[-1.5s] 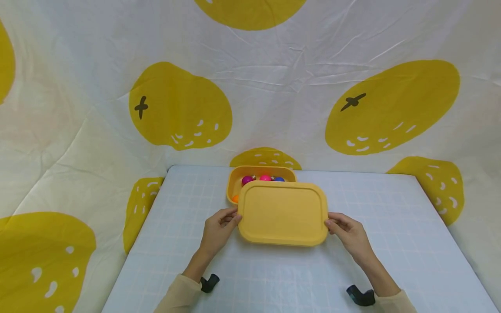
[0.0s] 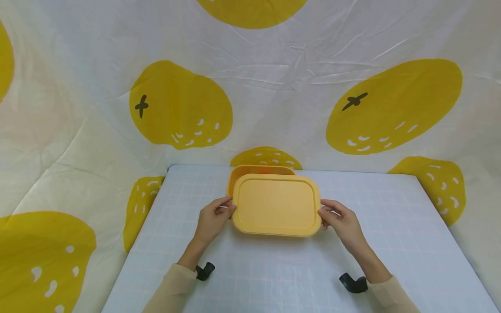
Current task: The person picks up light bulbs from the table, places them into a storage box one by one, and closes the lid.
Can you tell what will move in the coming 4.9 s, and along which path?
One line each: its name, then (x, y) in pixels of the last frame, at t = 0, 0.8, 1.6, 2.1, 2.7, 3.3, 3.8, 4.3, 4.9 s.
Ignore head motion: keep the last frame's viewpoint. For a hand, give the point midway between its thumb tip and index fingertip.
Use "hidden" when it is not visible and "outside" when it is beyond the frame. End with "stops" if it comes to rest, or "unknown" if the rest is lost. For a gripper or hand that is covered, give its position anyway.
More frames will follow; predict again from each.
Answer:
yellow plastic storage box lid: (276, 204) (267, 186) (263, 179) (262, 181) stops
left hand: (232, 204) (225, 186) (226, 177) (224, 179) (224, 181) (227, 183) stops
right hand: (320, 208) (306, 187) (299, 178) (297, 181) (296, 183) stops

